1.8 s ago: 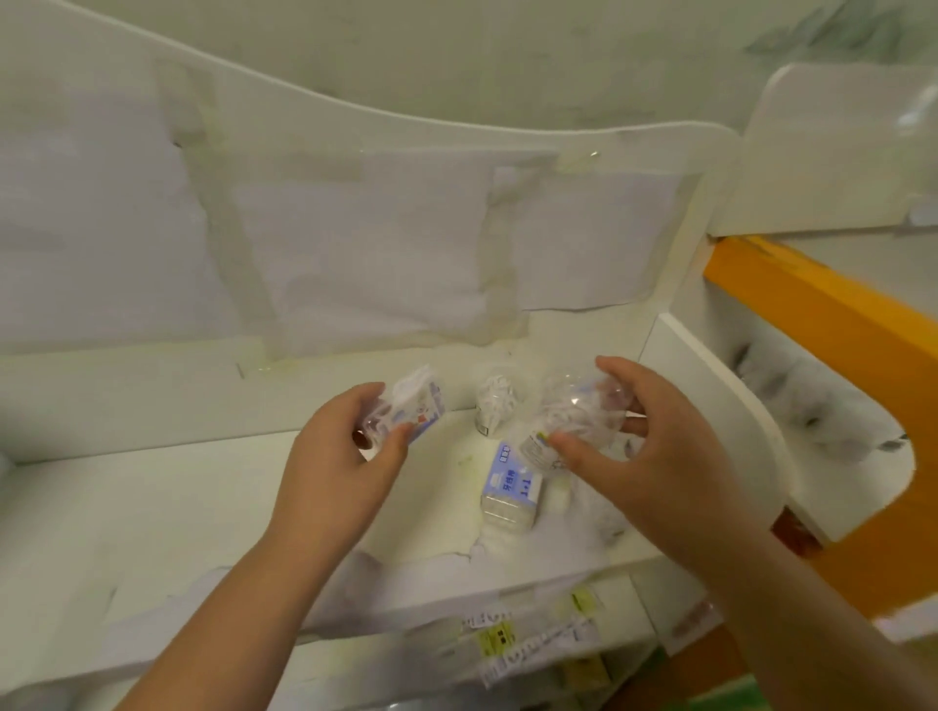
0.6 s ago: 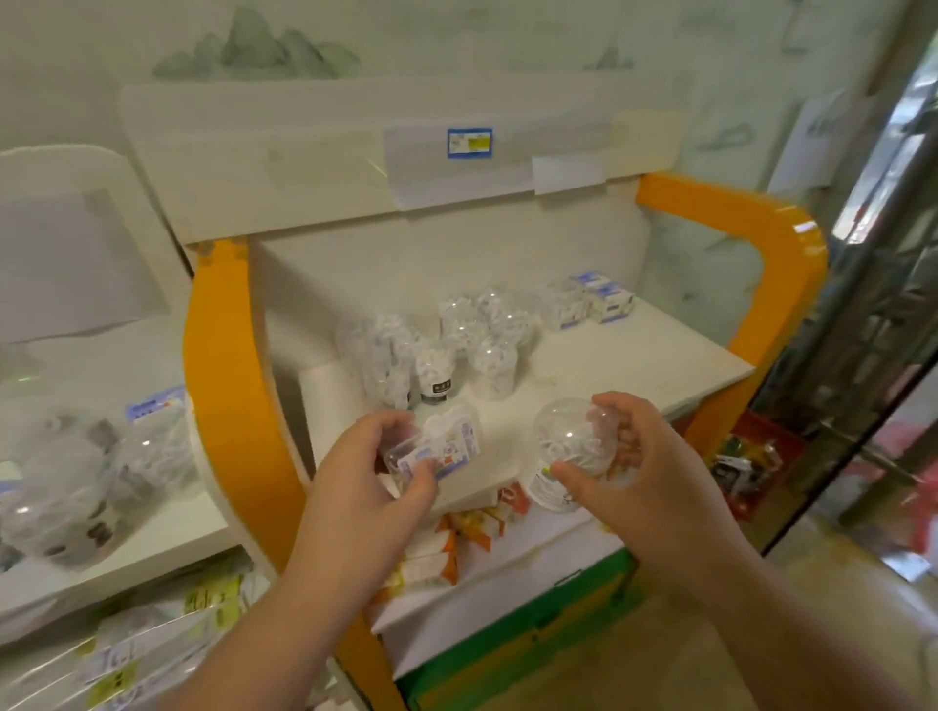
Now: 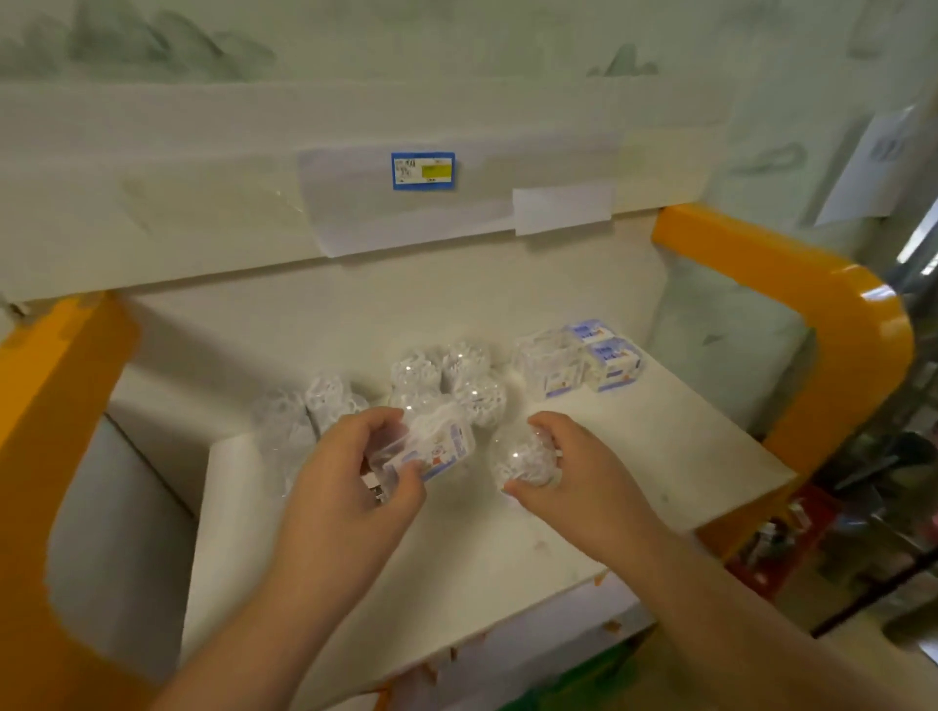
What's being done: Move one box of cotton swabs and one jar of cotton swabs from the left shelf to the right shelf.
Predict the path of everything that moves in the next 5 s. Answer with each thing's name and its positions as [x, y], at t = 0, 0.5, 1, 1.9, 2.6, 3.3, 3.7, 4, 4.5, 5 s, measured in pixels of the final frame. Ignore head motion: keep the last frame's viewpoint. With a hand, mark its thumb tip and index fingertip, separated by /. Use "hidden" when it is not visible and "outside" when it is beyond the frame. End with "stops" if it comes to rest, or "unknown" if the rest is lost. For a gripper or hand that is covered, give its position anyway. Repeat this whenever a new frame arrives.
clear flat box of cotton swabs: [421, 446] [490, 403] [600, 385] [578, 388] stops
left hand: [414, 470]/[404, 422] [490, 421]/[478, 383] [592, 390]/[580, 369] [582, 395]/[558, 360] outside unknown
right hand: [507, 482]/[527, 415] [559, 456]/[556, 390] [706, 408]/[701, 361] [668, 399]/[660, 358] [371, 576]/[354, 493] outside outside outside outside outside

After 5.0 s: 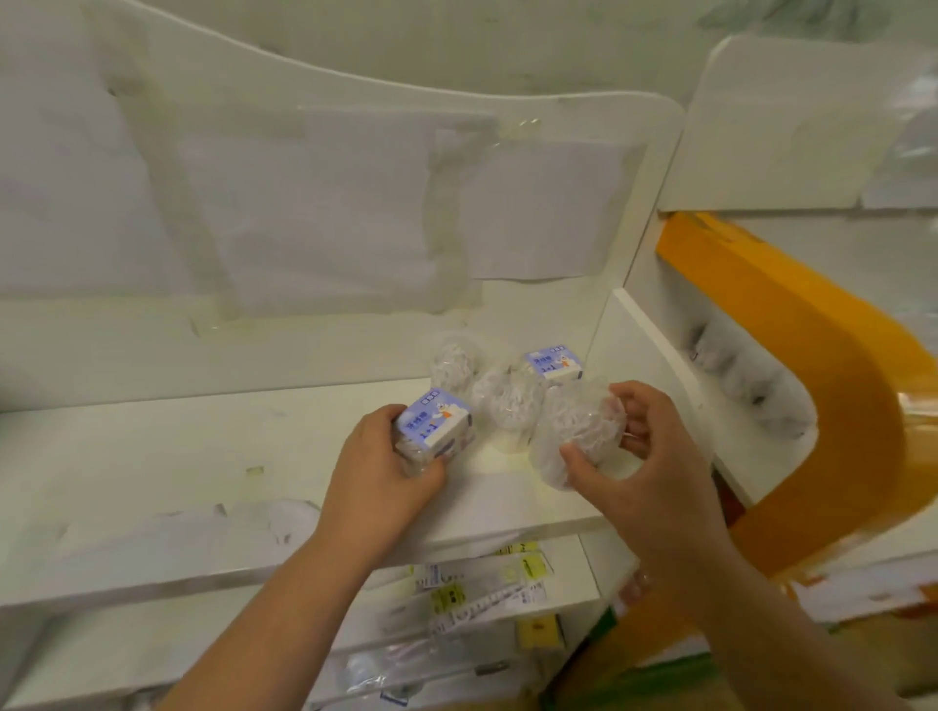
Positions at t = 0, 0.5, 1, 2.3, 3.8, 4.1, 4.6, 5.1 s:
blue-topped box of cotton swabs: [432, 427] [440, 418] [729, 538] outside outside stops
clear domed jar of cotton swabs: [576, 432] [602, 422] [908, 593] outside stops
left hand: [440, 465]/[420, 422] [446, 463]/[415, 396] [748, 611]/[725, 511] outside outside outside outside outside
right hand: [561, 458]/[607, 395] [599, 453]/[648, 380] outside outside outside outside outside outside

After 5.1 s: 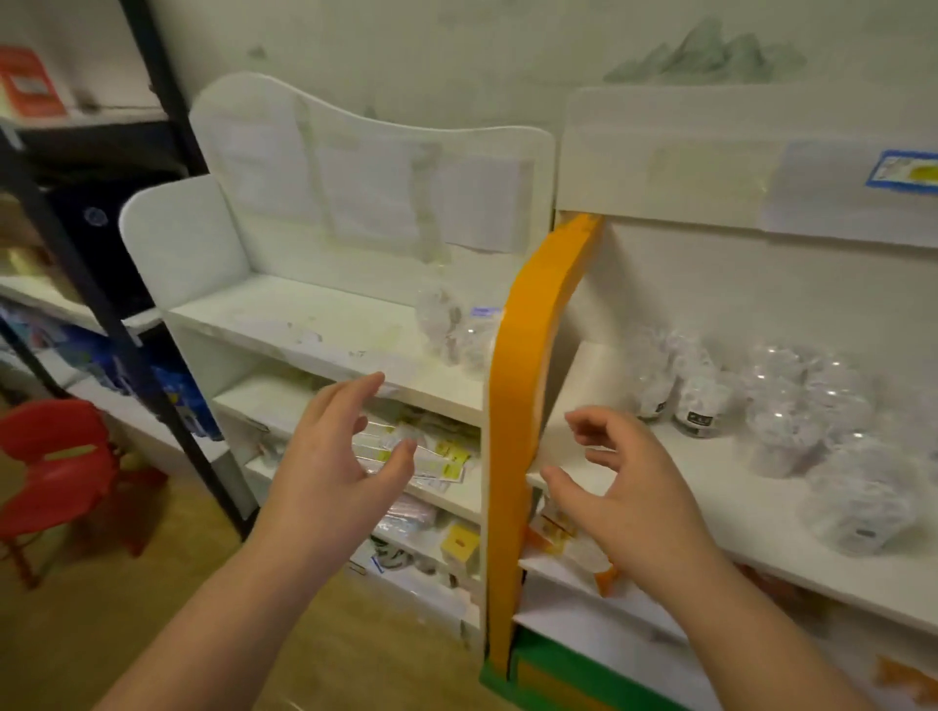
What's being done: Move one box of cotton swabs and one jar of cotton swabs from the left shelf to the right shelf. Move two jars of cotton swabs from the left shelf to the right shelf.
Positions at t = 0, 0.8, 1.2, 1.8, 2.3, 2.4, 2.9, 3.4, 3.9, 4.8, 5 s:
small clear jar of cotton swabs: [434, 312] [434, 312] [434, 312] [434, 312] [441, 302] [440, 301] [392, 285] [408, 363] [607, 482] [656, 417] [657, 414]
small clear jar of cotton swabs: hidden [433, 319] [433, 319] [433, 319] [421, 325] [424, 328] [440, 329] [470, 418] [706, 526] [696, 453] [695, 449]
left hand: [415, 438]/[385, 366] [302, 330]/[291, 284] [341, 298]/[341, 263] [367, 291]/[377, 264] [429, 297]/[430, 278] [428, 298]/[430, 279] [387, 284]/[390, 256] [409, 369]/[416, 324] [616, 505]/[631, 443] [675, 435]/[657, 382] [676, 436]/[653, 374]
right hand: [543, 470]/[562, 414] [365, 339]/[378, 311] [387, 320]/[403, 296] [403, 315]/[418, 297] [385, 315]/[401, 293] [385, 315]/[401, 294] [400, 312]/[417, 289] [415, 402]/[445, 363] [666, 509]/[708, 471] [705, 442]/[714, 405] [719, 448]/[728, 407]

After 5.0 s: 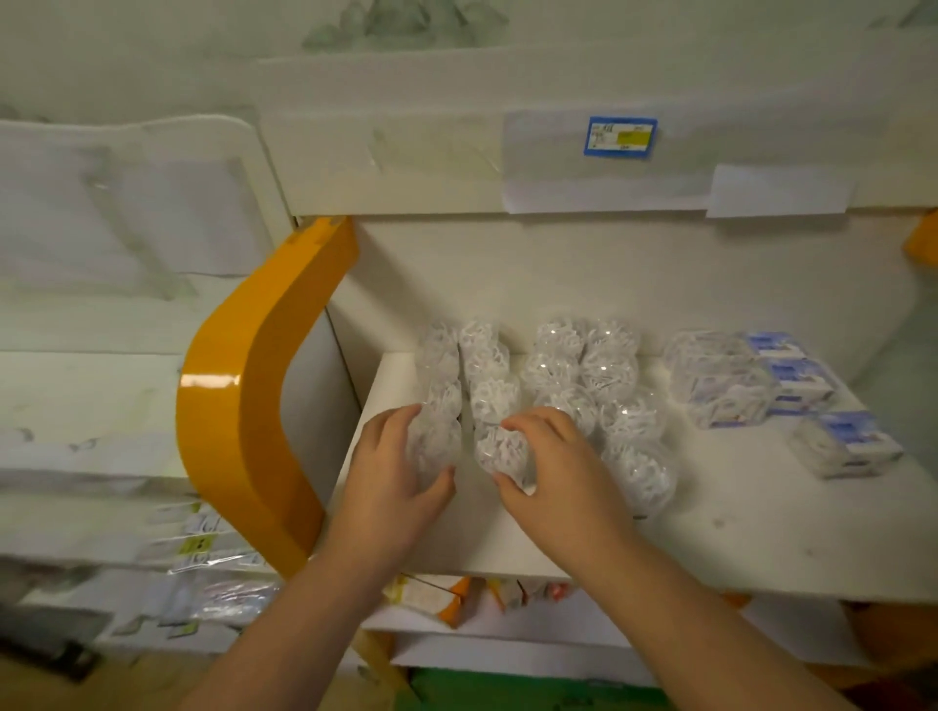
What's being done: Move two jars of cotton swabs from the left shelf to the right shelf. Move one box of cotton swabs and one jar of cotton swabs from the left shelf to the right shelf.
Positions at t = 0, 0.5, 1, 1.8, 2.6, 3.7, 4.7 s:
clear flat box of cotton swabs: [211, 370] [211, 370] [211, 370] [211, 370] [205, 370] [157, 367] [147, 569]
clear domed jar of cotton swabs: [241, 398] [241, 398] [241, 398] [241, 398] [241, 398] [225, 388] [172, 670]
left hand: [455, 469]/[421, 402] [400, 507]/[367, 431] outside outside [141, 376]/[154, 336] [101, 371]/[112, 338] [73, 622]/[56, 573]
right hand: [496, 473]/[499, 423] [482, 476]/[482, 421] [201, 541]/[198, 464] outside [100, 395]/[114, 359] [189, 393]/[223, 349] outside/[193, 599]

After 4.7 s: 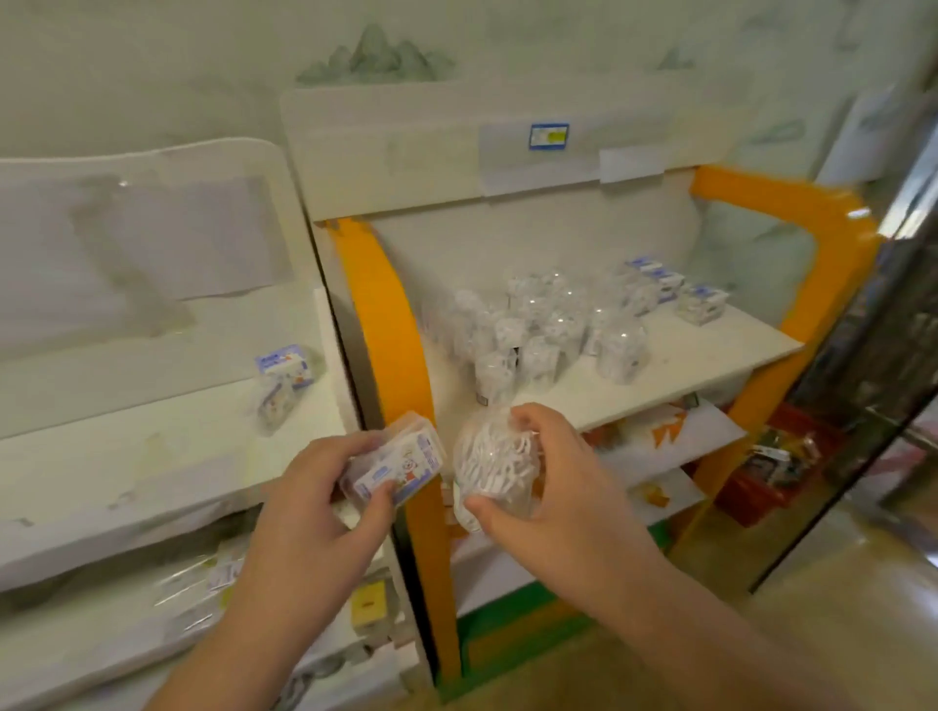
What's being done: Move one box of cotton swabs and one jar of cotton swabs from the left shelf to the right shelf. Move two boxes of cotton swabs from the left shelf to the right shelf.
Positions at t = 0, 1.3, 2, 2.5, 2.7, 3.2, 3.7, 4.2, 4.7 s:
clear flat box of cotton swabs: [394, 463] [558, 307] [625, 277] [660, 316] stops
clear domed jar of cotton swabs: [495, 466] [581, 357] [589, 366] stops
left hand: [393, 487]/[388, 442] [569, 299]/[562, 270] [648, 272]/[636, 246] [674, 309]/[664, 298] [677, 306]/[661, 291] [676, 286]/[654, 259] [574, 358]/[533, 321] [289, 535]/[208, 479] [46, 528]/outside
right hand: [467, 501]/[510, 402] [582, 369]/[586, 317] [701, 306]/[696, 275] [782, 302]/[776, 273] [789, 302]/[781, 273] [742, 283]/[731, 258] [649, 320]/[631, 287] [469, 437]/[448, 384] [234, 457]/[218, 402]

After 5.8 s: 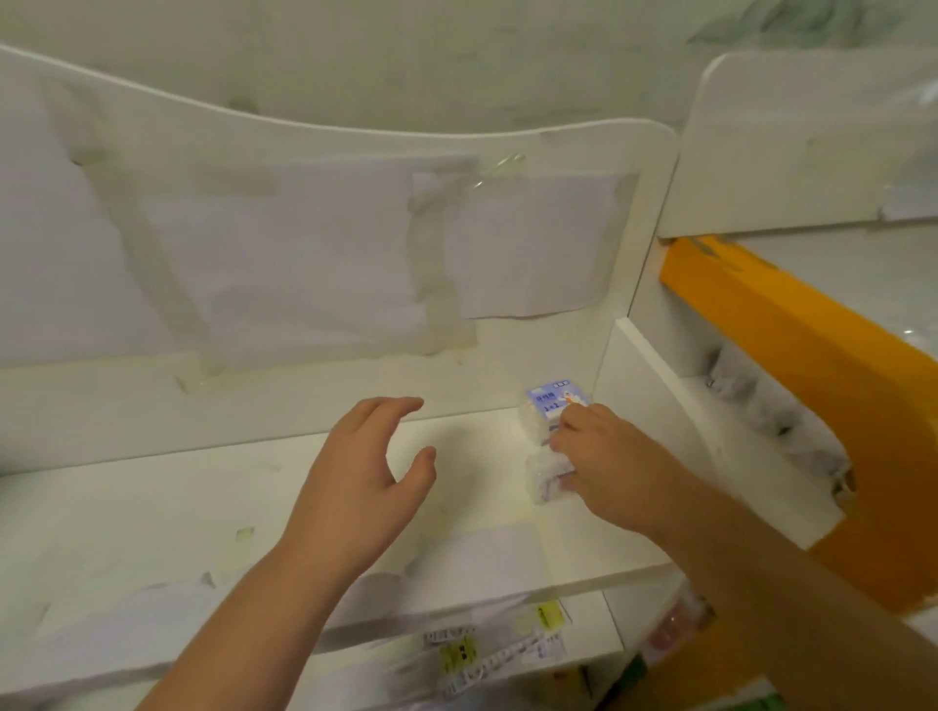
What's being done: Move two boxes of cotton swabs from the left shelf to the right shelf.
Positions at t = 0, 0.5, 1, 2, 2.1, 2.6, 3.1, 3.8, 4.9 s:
blue-topped box of cotton swabs: [554, 408] [558, 407] [516, 418] outside outside outside outside outside outside
clear flat box of cotton swabs: [550, 474] [601, 496] [612, 492] outside outside outside outside outside outside
left hand: [429, 451]/[423, 400] [552, 434]/[531, 385] [526, 444]/[506, 399] outside outside outside outside outside outside
right hand: [565, 481]/[560, 471] [611, 514]/[609, 482] [606, 506]/[617, 464] outside outside outside outside outside outside

